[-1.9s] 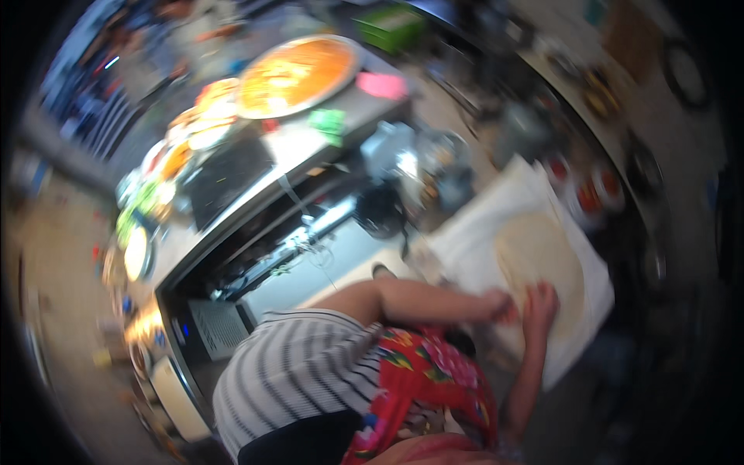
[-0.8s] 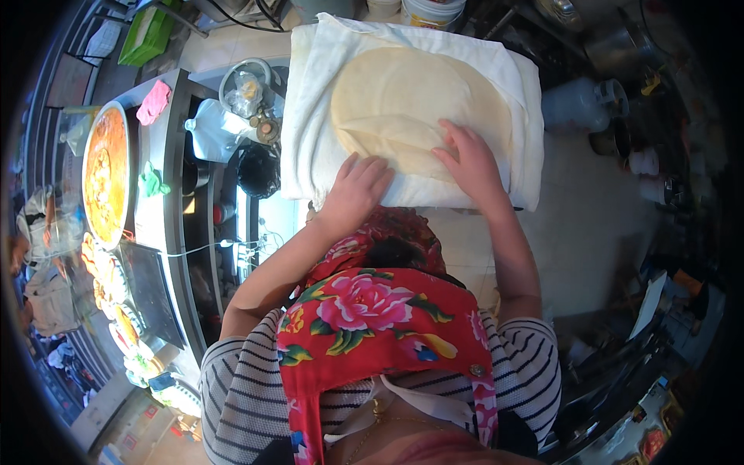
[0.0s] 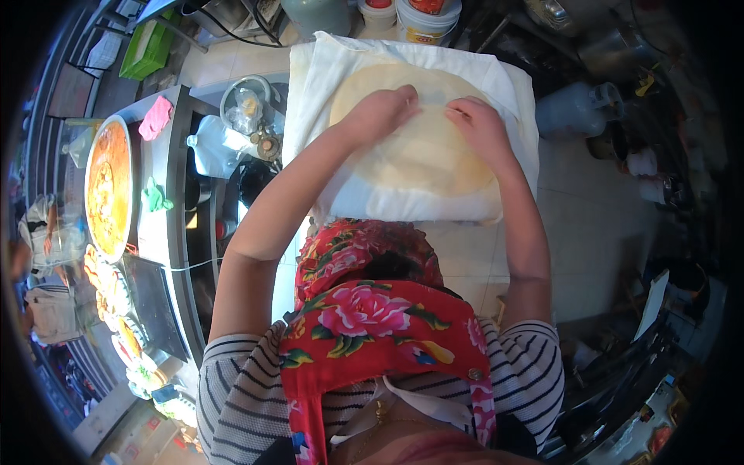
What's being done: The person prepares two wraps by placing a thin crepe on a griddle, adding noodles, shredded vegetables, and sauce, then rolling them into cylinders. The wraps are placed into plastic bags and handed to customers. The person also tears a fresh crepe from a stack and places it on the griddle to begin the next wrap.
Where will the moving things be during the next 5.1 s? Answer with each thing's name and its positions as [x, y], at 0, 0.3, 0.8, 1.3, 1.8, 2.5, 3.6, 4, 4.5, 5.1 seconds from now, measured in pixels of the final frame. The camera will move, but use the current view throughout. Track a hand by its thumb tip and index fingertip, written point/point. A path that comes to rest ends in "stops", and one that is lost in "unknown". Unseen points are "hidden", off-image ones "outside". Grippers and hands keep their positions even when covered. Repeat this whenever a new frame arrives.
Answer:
thin round crepes: [421, 142] [422, 140] [415, 107] [178, 314] [122, 355] [143, 327] [133, 315] stops
left hand: [418, 117]/[412, 112] [444, 90]/[429, 86] outside [224, 242]/[218, 229] [151, 346]/[150, 345] [180, 326]/[175, 323] [245, 265]/[244, 265] [243, 264]/[243, 266] [248, 274]/[245, 275] [159, 327]/[155, 327]
right hand: [449, 116]/[450, 113] [466, 80]/[463, 74] outside [237, 127]/[240, 130] [123, 269]/[126, 264] [153, 261]/[152, 256] [330, 250]/[332, 246] [329, 254]/[331, 250] [318, 265]/[321, 260] [156, 319]/[155, 314]

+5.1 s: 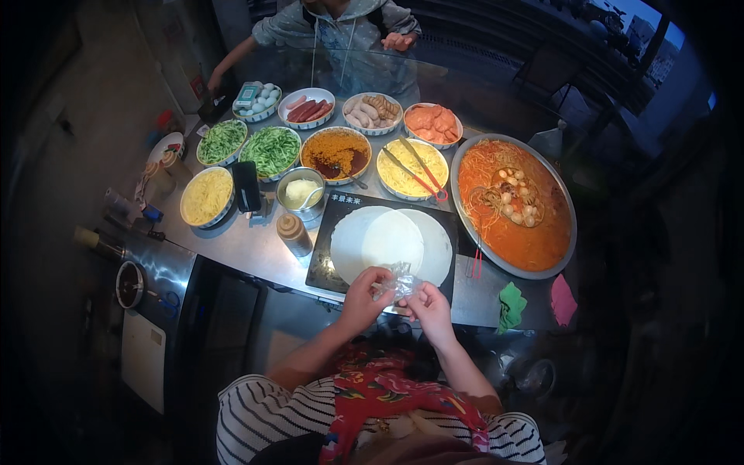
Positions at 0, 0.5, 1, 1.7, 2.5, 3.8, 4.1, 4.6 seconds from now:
red-handled metal tongs: [416, 170] [416, 170] [416, 170] [416, 170] [529, 227] [511, 209] [500, 198] [498, 187]
red-handled wire strainer: [481, 232] [481, 232] [481, 232] [481, 232] [481, 232] [465, 217] [468, 223] [474, 210]
left hand: [391, 292]/[388, 278] [423, 267]/[434, 247] [400, 258]/[410, 238] [335, 199]/[342, 190] [449, 279]/[449, 278] [454, 250]/[450, 260] [458, 252]/[458, 262] [463, 250]/[464, 260]
right hand: [404, 296]/[406, 288] [449, 243]/[443, 238] [405, 286]/[400, 274] [381, 238]/[381, 226] [534, 243]/[536, 231] [526, 217]/[522, 212] [523, 209]/[518, 200] [497, 170]/[495, 167]

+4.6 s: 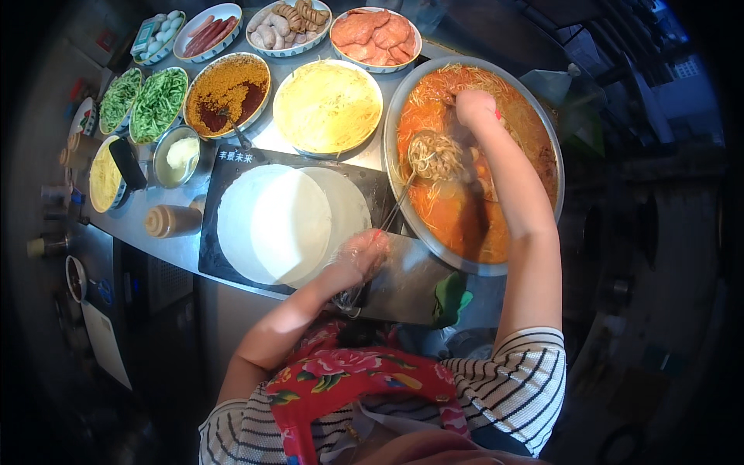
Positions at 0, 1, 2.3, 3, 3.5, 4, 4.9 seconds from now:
red-handled metal tongs: [465, 134] [467, 177] [514, 183] [317, 246] [337, 235] [331, 234] [358, 108]
red-handled wire strainer: [407, 186] [411, 188] [407, 192] [398, 204] stops
portion of cooked noodles: [436, 157] [439, 143] [482, 145] [288, 237] [294, 230] stops
left hand: [386, 237]/[386, 250] [373, 244]/[363, 247] [406, 219]/[407, 231] [252, 278]/[256, 270] [269, 216]/[269, 205] [266, 221]/[263, 213] [266, 219]/[268, 202]
right hand: [467, 110]/[465, 104] [475, 211]/[481, 181] [519, 206]/[527, 176] [344, 259]/[343, 226] [366, 254]/[363, 224] [357, 252]/[354, 222] [375, 123]/[378, 103]

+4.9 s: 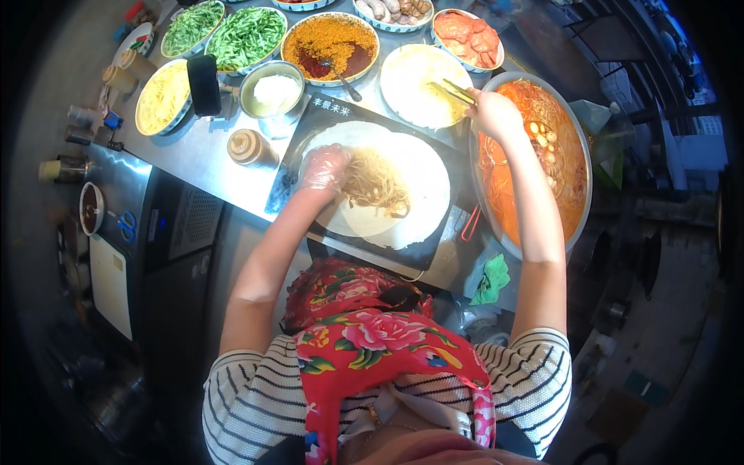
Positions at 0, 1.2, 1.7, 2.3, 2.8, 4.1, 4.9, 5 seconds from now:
red-handled metal tongs: [456, 94] [421, 201] [452, 196] [358, 82] [279, 18] [439, 136] [422, 87] [422, 87]
squeeze bottle of brown sauce: [252, 149] [252, 149] [252, 149] [252, 149] [252, 149] [252, 149] [279, 172] [304, 165]
portion of shredded potato: [436, 99] [383, 169] [408, 168] [376, 175] [376, 175] [376, 175] hidden hidden
portion of shredded cucumber: hidden hidden hidden hidden [267, 34] [383, 190] stops
left hand: [346, 173]/[351, 157] [368, 157]/[374, 143] [397, 154]/[400, 148] [362, 169]/[378, 154] [256, 231]/[265, 209] [318, 240]/[333, 223] [253, 164]/[270, 162] [277, 183]/[297, 179]
right hand: [468, 111]/[471, 96] [436, 229]/[445, 197] [457, 225]/[468, 197] [386, 109]/[385, 79] [300, 22]/[298, 16] [450, 164]/[462, 131] [297, 150]/[279, 164] [325, 163]/[318, 157]

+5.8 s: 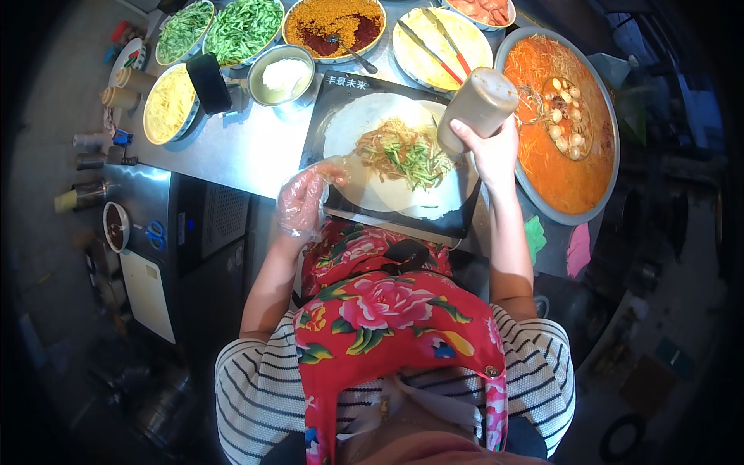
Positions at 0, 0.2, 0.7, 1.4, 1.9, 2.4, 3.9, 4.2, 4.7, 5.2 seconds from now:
red-handled metal tongs: [438, 49] [438, 49] [438, 49] [425, 130] [433, 160] [416, 158] [428, 151] [425, 142] [428, 173] [461, 139]
squeeze bottle of brown sauce: [477, 113] [481, 108] [273, 151] [264, 135] [264, 135] [264, 136] [346, 130] [257, 132] stops
portion of cooked noodles: [389, 151] [389, 151] [389, 151] [389, 151] [395, 149] [387, 152] [404, 156] stops
portion of shredded cucumber: [415, 162] [415, 162] [415, 162] [415, 162] [417, 171] [414, 177] stops
left hand: [321, 176]/[338, 171] [325, 177]/[340, 172] [238, 136]/[254, 125] [263, 177]/[269, 170] [371, 177]/[374, 159] [281, 147]/[240, 129] [342, 156]/[343, 109] [279, 139]/[253, 110] [257, 163]/[232, 148] [377, 130]/[384, 111]
right hand: [452, 121]/[479, 96] [465, 112]/[488, 95] [283, 130]/[268, 153] [445, 157]/[453, 124] [436, 192]/[446, 159] [434, 188]/[441, 156] [436, 184]/[444, 155] [434, 171]/[436, 142] [440, 201]/[445, 173] [470, 170]/[474, 145]

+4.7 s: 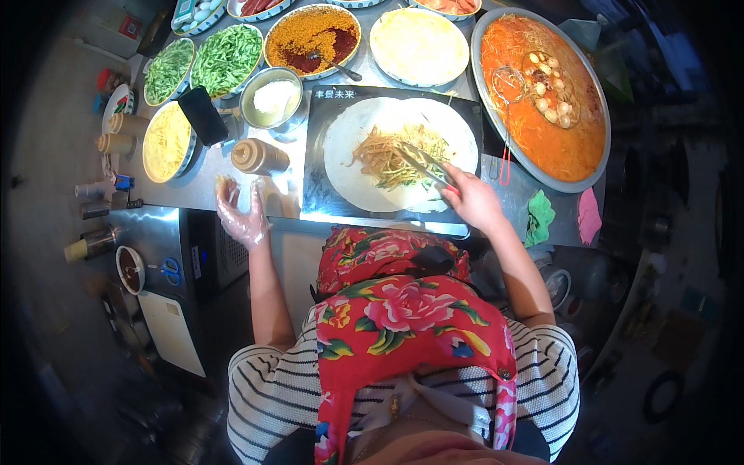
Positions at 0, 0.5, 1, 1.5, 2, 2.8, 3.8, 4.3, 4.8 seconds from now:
thin round crepes: [400, 155] [400, 155] [400, 155] [400, 155] [400, 152] [394, 137] [403, 133] [401, 125] [402, 121]
red-handled metal tongs: [428, 167] [453, 129] [469, 138] [420, 47] [425, 51] stops
left hand: [261, 185]/[235, 175] [371, 134]/[375, 116] [412, 134]/[435, 121] [394, 209]/[394, 202] [398, 149]/[396, 144] [365, 149]/[362, 144] [396, 156]/[404, 144] [389, 131]/[396, 116] [390, 140]/[390, 102]
right hand: [444, 192]/[444, 164] [467, 157]/[467, 133] [475, 161]/[489, 127] [430, 85]/[434, 60] [418, 195]/[417, 187] [407, 134]/[410, 133] [428, 158]/[423, 136] [423, 144]/[416, 119] [421, 137]/[412, 112]

